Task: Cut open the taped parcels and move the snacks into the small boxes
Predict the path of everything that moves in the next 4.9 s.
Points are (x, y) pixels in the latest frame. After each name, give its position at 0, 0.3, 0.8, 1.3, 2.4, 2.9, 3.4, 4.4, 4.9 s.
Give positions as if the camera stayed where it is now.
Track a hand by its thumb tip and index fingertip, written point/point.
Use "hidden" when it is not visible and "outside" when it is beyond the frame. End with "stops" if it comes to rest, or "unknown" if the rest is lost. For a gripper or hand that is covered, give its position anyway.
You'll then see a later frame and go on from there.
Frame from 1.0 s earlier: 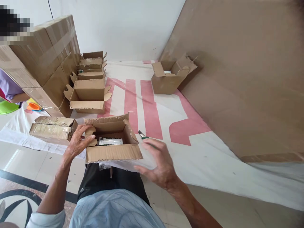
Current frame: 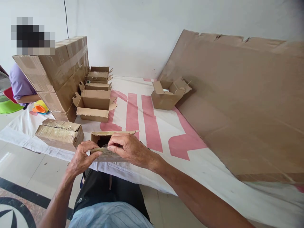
left hand: (102, 151)/(102, 155) (103, 152)/(102, 157) (107, 153)/(109, 150) (107, 151)/(106, 157) (107, 149)/(110, 147) (102, 140)/(104, 133) (102, 136)/(106, 129) (102, 128)/(105, 120) (104, 148)/(103, 134)
right hand: (109, 146)/(110, 151) (108, 147)/(113, 152) (105, 150)/(116, 149) (107, 148)/(107, 149) (114, 162)/(118, 166) (120, 160)/(120, 159) (130, 118)/(126, 116) (132, 119)/(131, 120) (131, 133)/(124, 132)

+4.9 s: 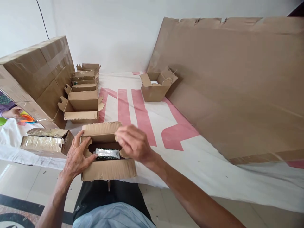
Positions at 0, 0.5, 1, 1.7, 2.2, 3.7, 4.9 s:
small cardboard box with notched flaps: (106, 152) (107, 154) (109, 153) (108, 152) (109, 152) (106, 144) (106, 144)
small green and white carton: (107, 154) (107, 154) (107, 154) (107, 154) (102, 156) (99, 104) (94, 102)
left hand: (94, 153)/(92, 139) (92, 155)/(94, 145) (101, 151)/(96, 156) (89, 155)/(91, 144) (85, 146)/(91, 144) (101, 119)/(99, 101) (98, 115)/(98, 103)
right hand: (117, 136)/(111, 135) (120, 150)/(122, 154) (129, 149)/(132, 148) (130, 145)/(127, 144) (113, 156)/(111, 154) (99, 111)/(95, 102) (97, 107)/(91, 100)

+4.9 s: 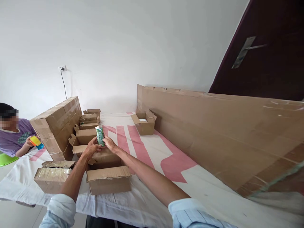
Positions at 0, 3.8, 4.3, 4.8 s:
small green and white carton: (100, 136) (125, 151) (125, 160) (114, 156)
left hand: (103, 146)/(103, 137) (103, 136)/(102, 134) (122, 161)/(125, 158) (106, 159)/(109, 157)
right hand: (103, 140)/(98, 135) (122, 158)/(122, 152) (121, 163)/(120, 158) (120, 166)/(118, 158)

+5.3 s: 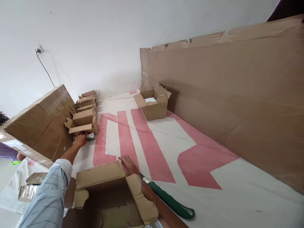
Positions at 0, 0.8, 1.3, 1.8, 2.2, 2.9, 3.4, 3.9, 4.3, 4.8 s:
green utility knife: (169, 199) (169, 199) (169, 199) (169, 199) (169, 199) (169, 199) (169, 199) (165, 199) (163, 198) (159, 192)
small cardboard box with notched flaps: (110, 198) (110, 198) (110, 200) (99, 168) (80, 145) (81, 139) (80, 142) (77, 144) stops
taped cardboard parcel with red snack packet: (34, 189) (34, 189) (34, 189) (34, 189) (34, 189) (34, 189) (34, 189) (43, 201) (55, 204) (74, 203)
right hand: (119, 166)/(116, 160) (121, 162)/(118, 160) (122, 165)/(120, 162) (124, 163)/(121, 162) (124, 164)/(122, 163) (125, 164)/(121, 161) (124, 167)/(122, 165) (131, 172)/(130, 168) (164, 203)/(164, 195) (162, 200)/(163, 196)

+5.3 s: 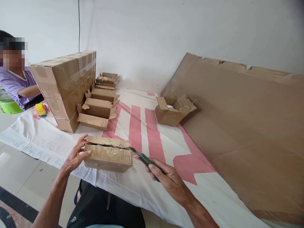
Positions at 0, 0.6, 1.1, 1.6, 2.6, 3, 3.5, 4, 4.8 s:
green utility knife: (146, 160) (108, 150) (117, 147) (178, 152) (193, 178) stops
taped cardboard parcel with red snack packet: (108, 153) (106, 159) (108, 158) (112, 156) (138, 157) (135, 158) (136, 158) (127, 150) (138, 153)
left hand: (91, 151)/(92, 147) (96, 160)/(97, 148) (93, 157)/(95, 146) (89, 152)/(93, 144) (97, 157)/(96, 134) (99, 157)/(97, 134) (98, 157)/(97, 134) (128, 173)/(131, 162) (140, 158)/(128, 160)
right hand: (148, 163)/(146, 171) (114, 150)/(110, 153) (122, 146)/(128, 151) (174, 157)/(171, 156) (145, 176)/(140, 159) (145, 180)/(140, 172) (145, 176)/(141, 180) (145, 161)/(146, 169) (141, 144)/(139, 150)

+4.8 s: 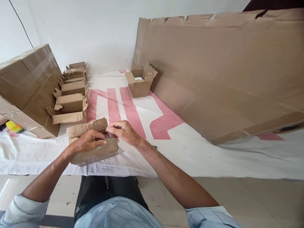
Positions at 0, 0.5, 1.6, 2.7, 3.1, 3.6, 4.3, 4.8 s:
taped cardboard parcel with red snack packet: (93, 142) (93, 141) (94, 141) (94, 144) (94, 147) (95, 155) stops
left hand: (108, 142)/(100, 148) (109, 138)/(107, 144) (108, 145)/(112, 145) (106, 151)/(108, 154) (106, 158)/(102, 155) (83, 158)/(87, 161) (84, 164)/(76, 145) (88, 170)/(75, 146)
right hand: (105, 130)/(108, 135) (108, 136)/(112, 141) (112, 139)/(121, 144) (116, 148)/(115, 152) (116, 149)/(110, 150) (124, 167)/(113, 168) (112, 155)/(108, 149) (105, 150)/(104, 149)

